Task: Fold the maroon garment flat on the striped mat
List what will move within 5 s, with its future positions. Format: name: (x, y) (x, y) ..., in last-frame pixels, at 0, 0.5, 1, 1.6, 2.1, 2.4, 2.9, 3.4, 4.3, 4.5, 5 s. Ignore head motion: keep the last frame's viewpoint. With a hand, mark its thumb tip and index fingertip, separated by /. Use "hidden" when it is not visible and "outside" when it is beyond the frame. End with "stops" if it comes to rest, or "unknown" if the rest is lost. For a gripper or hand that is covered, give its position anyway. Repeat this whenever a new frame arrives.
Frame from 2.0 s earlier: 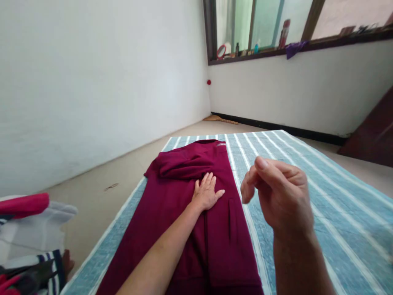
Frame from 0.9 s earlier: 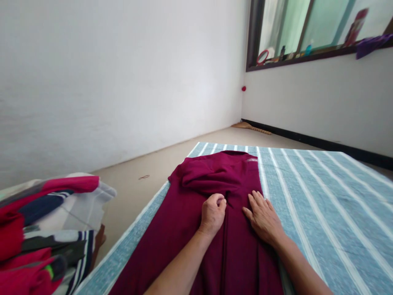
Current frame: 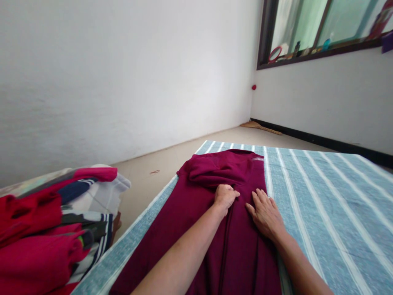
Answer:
maroon jacket: (213, 211) (213, 213) (213, 211) (212, 206) (212, 206) (212, 206) (212, 206) (212, 207) (218, 218) (221, 220) (222, 224)
left hand: (239, 196)/(237, 197) (245, 198)/(237, 195) (244, 193)/(237, 191) (240, 191)/(237, 187) (242, 191)/(239, 188) (244, 190)/(238, 188) (245, 194)/(241, 185) (243, 199)/(240, 193) (239, 208)/(234, 208) (227, 234)/(223, 231) outside

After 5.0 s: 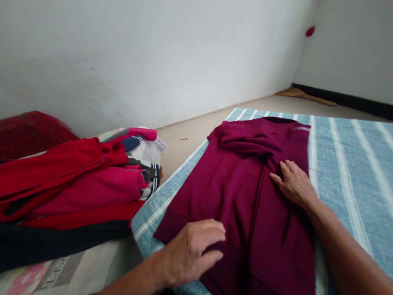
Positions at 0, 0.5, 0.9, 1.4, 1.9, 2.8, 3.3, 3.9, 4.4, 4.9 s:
maroon jacket: (250, 180) (252, 185) (252, 187) (251, 183) (246, 182) (238, 172) (236, 166) (238, 158) (235, 154) (235, 154)
right hand: (271, 174)/(279, 163) (272, 174)/(280, 164) (272, 174)/(279, 166) (271, 175)/(278, 167) (255, 177)/(262, 162) (243, 182)/(249, 168) (240, 181)/(247, 167) (245, 180)/(244, 164) (259, 179)/(250, 177) unknown

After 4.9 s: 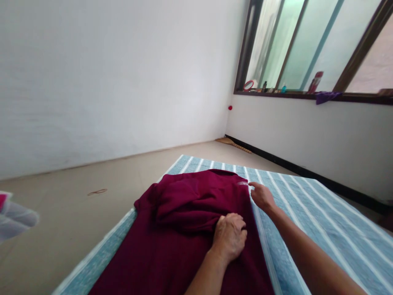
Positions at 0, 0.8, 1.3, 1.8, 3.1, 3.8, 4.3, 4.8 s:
left hand: (246, 233)/(248, 233) (247, 234)/(248, 234) (248, 234)/(249, 231) (251, 236)/(249, 223) (256, 237)/(249, 222) (256, 237)/(250, 219) (253, 235)/(245, 225) (252, 234)/(243, 222)

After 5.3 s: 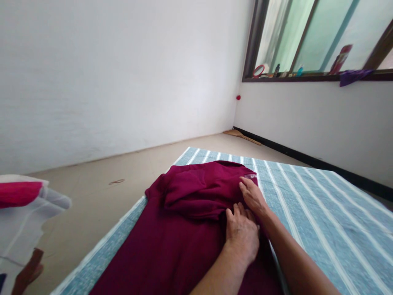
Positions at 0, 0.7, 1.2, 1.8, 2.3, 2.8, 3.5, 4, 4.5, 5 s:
right hand: (241, 183)/(237, 179) (242, 191)/(237, 184) (241, 194)/(235, 186) (241, 195)/(235, 187) stops

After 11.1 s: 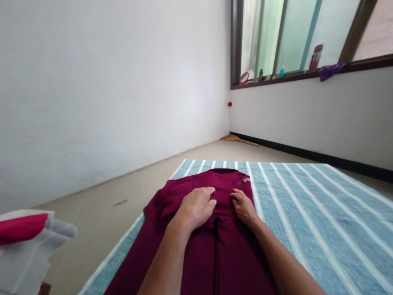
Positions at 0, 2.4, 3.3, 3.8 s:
left hand: (214, 201)/(216, 192) (132, 219)/(119, 212) (210, 239)/(214, 237) (208, 199)/(209, 198)

